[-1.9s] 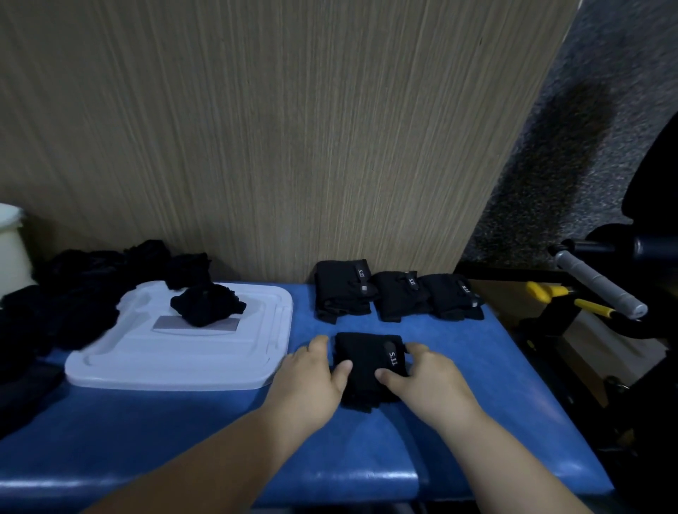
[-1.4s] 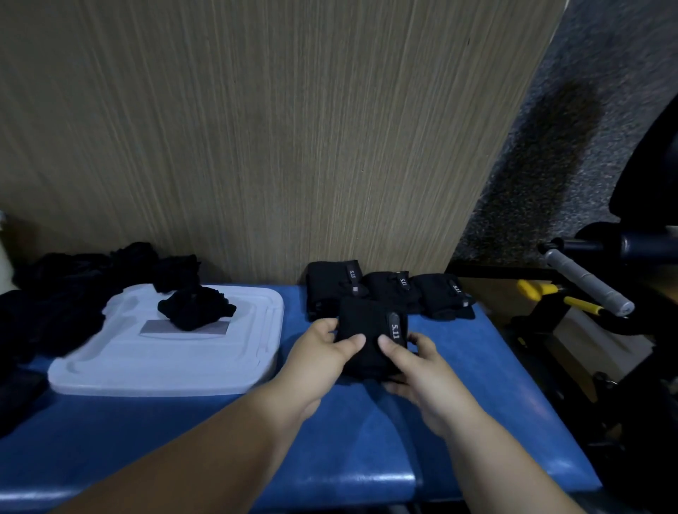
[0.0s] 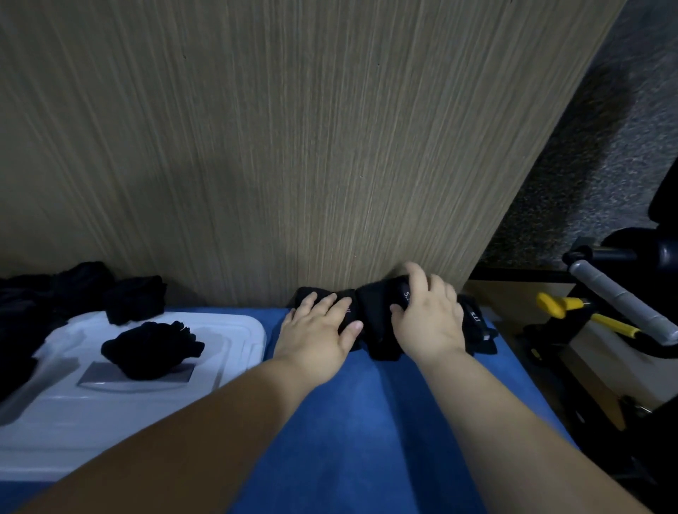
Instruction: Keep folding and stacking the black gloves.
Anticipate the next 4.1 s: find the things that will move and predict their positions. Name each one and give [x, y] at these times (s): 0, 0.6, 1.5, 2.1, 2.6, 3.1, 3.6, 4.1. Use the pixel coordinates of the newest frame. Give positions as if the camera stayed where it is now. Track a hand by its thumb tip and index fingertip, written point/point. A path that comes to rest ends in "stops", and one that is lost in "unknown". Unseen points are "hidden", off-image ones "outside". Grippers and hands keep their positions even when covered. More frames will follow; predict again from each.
folded pair of black gloves: [381, 304] [377, 313] [394, 312] stops
black fingerless glove: [150, 350] [150, 350] [150, 350] [155, 344] [210, 378] [343, 443] [367, 452] [372, 445]
left hand: [356, 318]/[347, 291] [356, 322]/[347, 297] [356, 316]/[344, 284] [132, 348]/[127, 320] [203, 384]/[201, 382] [339, 450]/[352, 398] [358, 439]/[348, 430] [357, 435]/[349, 423]
right hand: [395, 301]/[405, 266] [390, 305]/[396, 295] [390, 292]/[389, 277] [191, 357]/[184, 335] [217, 386]/[215, 363] [360, 446]/[367, 436] [376, 449]/[392, 449] [398, 431]/[409, 436]

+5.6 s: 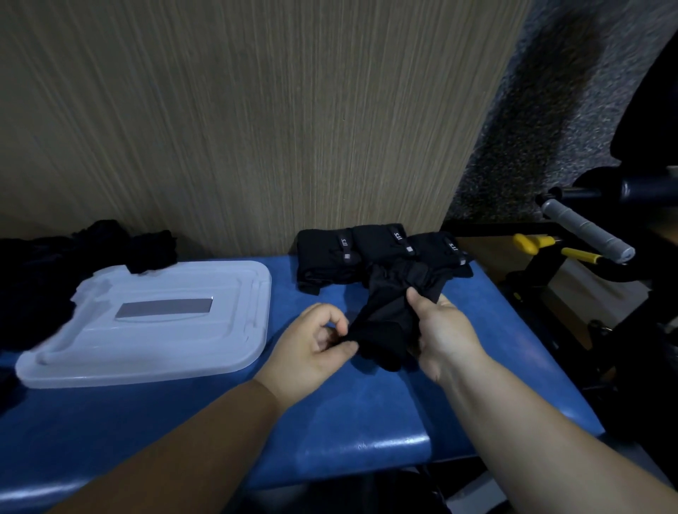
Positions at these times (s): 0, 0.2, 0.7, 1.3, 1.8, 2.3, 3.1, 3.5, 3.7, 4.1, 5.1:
black fingerless glove: [394, 315] [373, 323] [339, 335] [360, 347] [368, 344] [368, 344] [419, 338] [438, 327] stops
black fingerless glove: [8, 389] [8, 389] [8, 389] [8, 389] [8, 389] [8, 389] [8, 389] [8, 389] [8, 389] [11, 379] [117, 362]
left hand: [355, 342]/[344, 336] [347, 297]/[349, 308] [332, 302]/[335, 296] [348, 324]/[325, 277] [351, 329]/[352, 309] [373, 340]/[368, 306] [387, 325]/[377, 290] [223, 335]/[224, 311] [100, 342]/[103, 323] outside [31, 398]/[11, 352]
right hand: [403, 291]/[397, 284] [386, 295]/[377, 288] [353, 339]/[355, 315] [375, 328]/[388, 297] [358, 352]/[364, 310] [381, 348]/[387, 303] [415, 319]/[409, 294] [267, 346]/[257, 339] [175, 357]/[166, 355] outside [108, 342]/[90, 350]

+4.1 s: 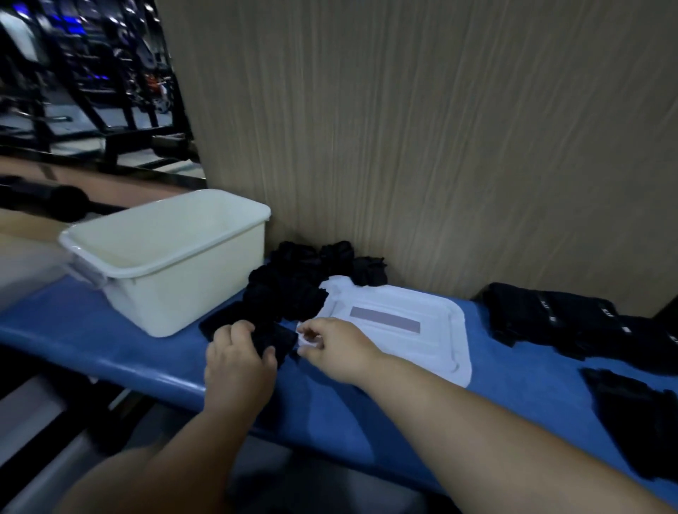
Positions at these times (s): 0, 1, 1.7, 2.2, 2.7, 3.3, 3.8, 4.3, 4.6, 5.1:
black fingerless glove: [639, 422] [639, 422] [639, 422] [639, 422] [639, 422] [639, 422] [634, 434] [643, 407] [565, 405] [566, 406]
black fingerless glove: [252, 337] [341, 349] [529, 425] [561, 387] [577, 404] [612, 407] [612, 407] [612, 407] [612, 407] [595, 413]
left hand: [269, 349]/[249, 329] [329, 358]/[317, 322] [544, 394]/[541, 401] [546, 378]/[548, 355] [541, 383]/[537, 352] [545, 392]/[539, 364] [555, 397]/[547, 369] [553, 395]/[546, 367] [528, 379]/[537, 369] [536, 359]/[535, 394]
right hand: [298, 344]/[296, 327] [377, 335]/[365, 336] [564, 379]/[549, 360] [575, 379]/[587, 343] [564, 390]/[564, 351] [564, 403]/[560, 366] [656, 433]/outside [644, 383]/[641, 365] [609, 380]/[599, 365] [585, 392]/[593, 377]

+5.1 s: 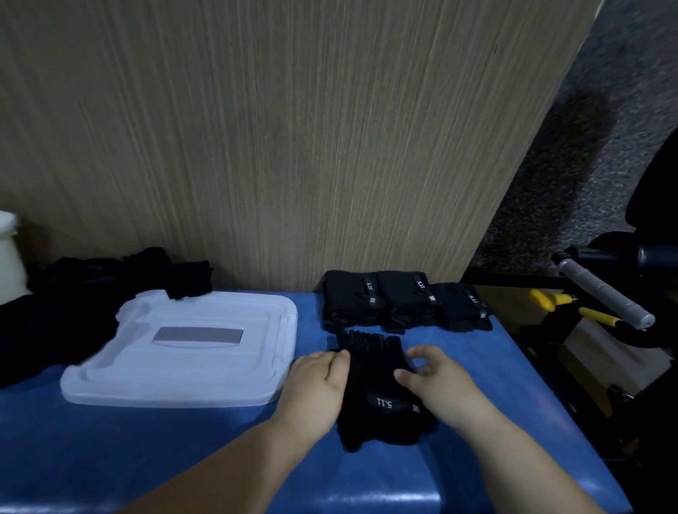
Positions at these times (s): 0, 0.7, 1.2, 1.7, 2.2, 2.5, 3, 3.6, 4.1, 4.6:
black fingerless glove: [381, 387] [375, 389] [370, 392] [370, 392] [373, 388] [374, 378] [375, 380] [384, 384] [376, 382] [376, 399]
black fingerless glove: [375, 400] [372, 397] [368, 398] [368, 398] [371, 395] [378, 391] [375, 376] [384, 381] [376, 379] [376, 396]
left hand: [345, 349]/[342, 387] [348, 362]/[344, 338] [359, 393]/[360, 355] [320, 402]/[353, 371] [338, 397]/[360, 373] [351, 380]/[353, 374] [345, 363]/[338, 342] [372, 391]/[380, 361] [375, 398]/[371, 343] [354, 377]/[331, 345]
right hand: [392, 370]/[403, 351] [389, 374]/[391, 340] [375, 395]/[369, 354] [418, 383]/[400, 349] [419, 417]/[385, 386] [402, 443]/[384, 381] [394, 374]/[431, 396] [400, 375]/[418, 392] [383, 375]/[386, 340] [382, 406]/[387, 381]

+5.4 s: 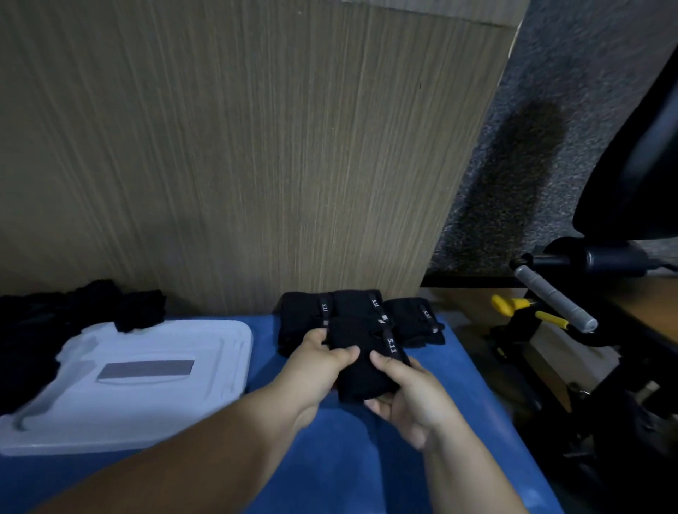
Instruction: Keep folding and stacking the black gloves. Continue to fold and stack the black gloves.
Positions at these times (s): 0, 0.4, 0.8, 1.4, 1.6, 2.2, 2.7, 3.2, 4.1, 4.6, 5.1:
black fingerless glove: [366, 358] [402, 316] [416, 300] [406, 308] [405, 309] stops
black fingerless glove: [366, 355] [402, 313] [416, 297] [407, 306] [405, 307] stops
black fingerless glove: [139, 309] [139, 309] [139, 309] [139, 309] [139, 309] [139, 309] [139, 309] [139, 309] [139, 309] [145, 308] [200, 341]
left hand: [357, 346]/[345, 331] [392, 310]/[372, 296] [380, 294]/[380, 281] [375, 311]/[367, 294] [372, 315]/[365, 298] [376, 317]/[368, 292] [387, 320]/[387, 297] [387, 316]/[383, 293] [130, 335]/[121, 319] [130, 313]/[119, 300] [183, 341]/[182, 329]
right hand: [368, 356]/[362, 350] [403, 318]/[411, 305] [414, 299]/[433, 287] [411, 304]/[427, 289] [419, 301]/[425, 296] [416, 308]/[423, 300] [407, 308]/[413, 293] [410, 305]/[422, 287] [181, 335]/[182, 330] [150, 312]/[161, 295] [211, 348]/[210, 331]

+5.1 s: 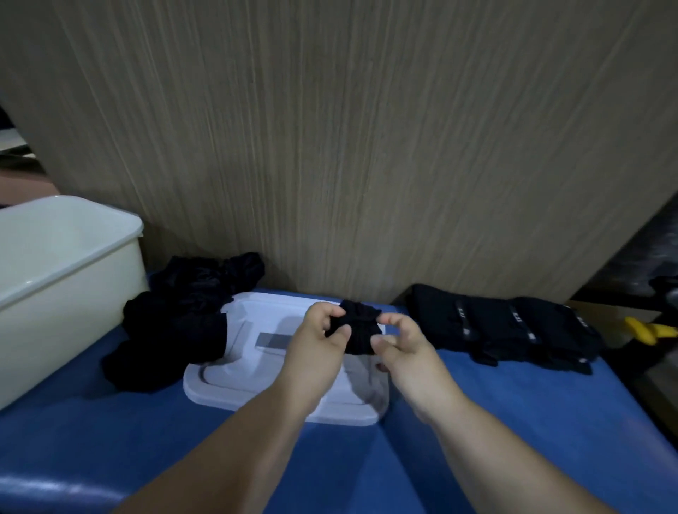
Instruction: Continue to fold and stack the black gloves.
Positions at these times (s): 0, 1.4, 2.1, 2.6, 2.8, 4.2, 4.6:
black fingerless glove: [357, 327] [447, 391] [459, 403] [439, 388] [451, 397] [463, 391] [464, 387]
left hand: [346, 326]/[348, 314] [427, 389]/[439, 369] [443, 392]/[454, 413] [421, 362]/[428, 380] [436, 375]/[436, 393] [442, 393]/[444, 373] [427, 383]/[433, 381]
right hand: [371, 337]/[373, 320] [467, 406]/[472, 395] [473, 400]/[456, 393] [476, 390]/[485, 385] [457, 411]/[465, 383] [470, 390]/[466, 386] [485, 389]/[466, 381]

